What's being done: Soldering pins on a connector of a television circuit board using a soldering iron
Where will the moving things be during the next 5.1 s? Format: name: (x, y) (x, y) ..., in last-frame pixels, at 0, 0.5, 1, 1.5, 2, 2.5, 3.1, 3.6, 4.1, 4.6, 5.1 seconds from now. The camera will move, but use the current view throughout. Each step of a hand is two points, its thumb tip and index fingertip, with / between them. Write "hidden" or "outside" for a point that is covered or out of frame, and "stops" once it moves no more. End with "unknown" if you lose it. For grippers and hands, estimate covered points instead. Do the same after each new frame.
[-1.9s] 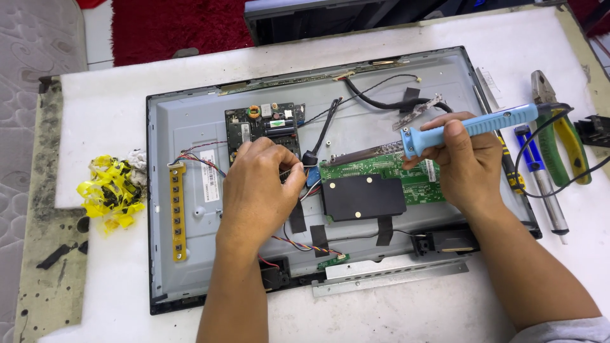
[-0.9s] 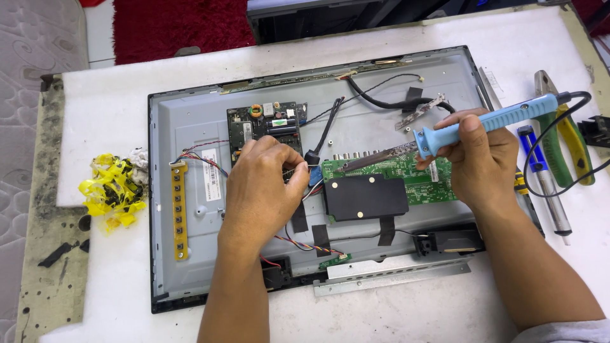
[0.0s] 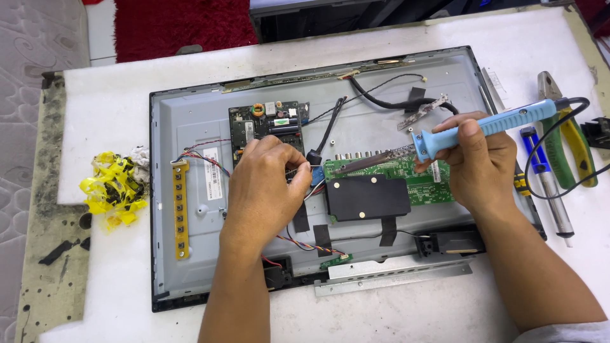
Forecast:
light blue soldering iron: (440, 141) (437, 140) (436, 139) (443, 136) (455, 131) (452, 131) (454, 129) (466, 119) (465, 122) (466, 131) (462, 121)
left hand: (303, 164)/(300, 174) (303, 164)/(299, 174) (303, 164)/(300, 173) (305, 164)/(303, 171) (309, 165)/(306, 173) (309, 165)/(307, 174) (313, 169)/(315, 175) (322, 171)/(319, 178) stops
right hand: (466, 125)/(436, 134) (462, 127)/(433, 133) (460, 127)/(432, 132) (468, 123)/(438, 128) (487, 113)/(450, 122) (482, 112)/(449, 122) (481, 111)/(448, 119) (497, 95)/(461, 112) (490, 101)/(458, 116) (481, 111)/(461, 123) (477, 99)/(458, 117)

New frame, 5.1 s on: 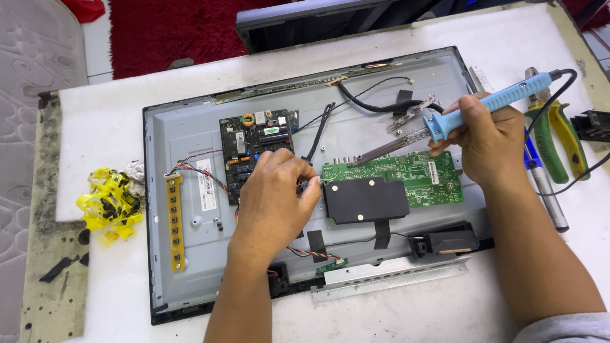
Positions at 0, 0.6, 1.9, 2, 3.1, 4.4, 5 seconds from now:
light blue soldering iron: (449, 121) (465, 115) (465, 118) (473, 114) (483, 124) (476, 110) (491, 107)
right hand: (462, 99)/(445, 117) (481, 90)/(460, 110) (475, 97)/(461, 112) (487, 88)/(470, 107) (491, 103)/(477, 114) (482, 82)/(482, 121) (505, 78)/(489, 107)

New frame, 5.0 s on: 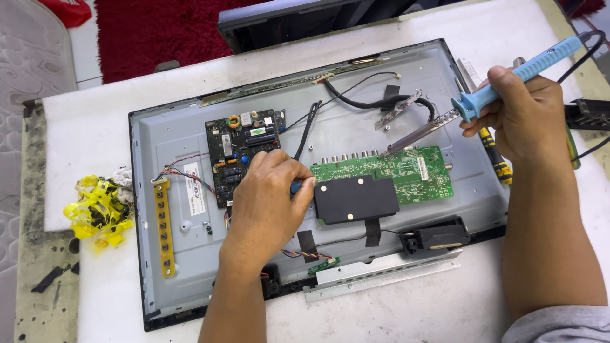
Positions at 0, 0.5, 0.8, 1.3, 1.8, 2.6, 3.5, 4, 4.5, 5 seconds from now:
light blue soldering iron: (478, 100) (497, 112) (494, 113) (499, 123) (498, 120) (481, 106) (455, 119) (449, 121) (457, 116) (471, 111)
right hand: (491, 70)/(476, 100) (508, 88)/(501, 95) (506, 90)/(499, 100) (506, 116)/(498, 108) (504, 111)/(494, 107) (495, 73)/(477, 101) (469, 88)/(452, 115) (462, 93)/(446, 116) (470, 87)/(454, 114) (486, 80)/(466, 109)

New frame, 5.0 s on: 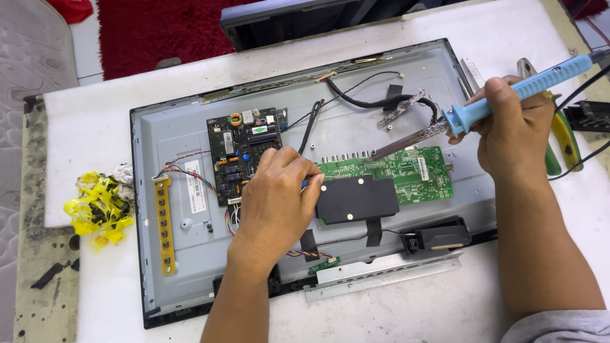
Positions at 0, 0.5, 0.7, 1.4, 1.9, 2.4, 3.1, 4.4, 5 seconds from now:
light blue soldering iron: (475, 111) (483, 112) (484, 111) (505, 107) (464, 117) (447, 122) (449, 119) (444, 123) (442, 123)
thin white wire with blue connector: (306, 182) (305, 183) (305, 182) (306, 184) (320, 181) (329, 178) (329, 173) (332, 175) (331, 178)
left hand: (320, 177)/(314, 180) (319, 178)/(313, 181) (319, 178)/(313, 181) (319, 180)/(313, 180) (316, 180)/(311, 185) (323, 177)/(321, 180) (311, 172)/(310, 183) (320, 182)/(315, 189) (324, 184)/(317, 194)
right hand: (490, 81)/(470, 109) (500, 79)/(487, 101) (498, 81)/(483, 104) (520, 81)/(499, 100) (483, 87)/(462, 110) (462, 93)/(445, 116) (464, 90)/(445, 116) (436, 105)/(444, 115) (437, 102)/(445, 116)

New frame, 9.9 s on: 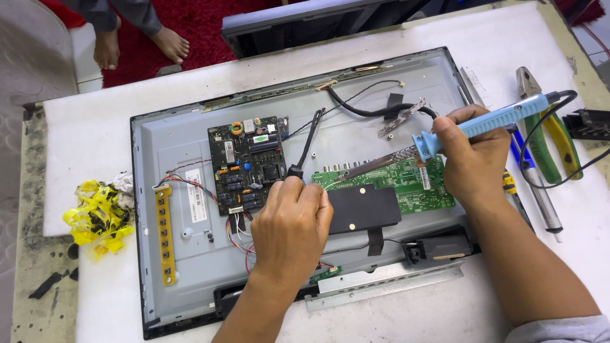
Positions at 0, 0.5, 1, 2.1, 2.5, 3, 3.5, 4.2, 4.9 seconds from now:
light blue soldering iron: (440, 139) (443, 137) (440, 137) (438, 136) (441, 135) (441, 134) (447, 132) (449, 132) (457, 129)
right hand: (435, 118)/(440, 129) (439, 117)/(444, 130) (437, 118)/(443, 129) (436, 116)/(442, 127) (438, 115)/(445, 127) (437, 115)/(443, 123) (444, 112)/(450, 121) (446, 112)/(453, 125) (455, 109)/(462, 118)

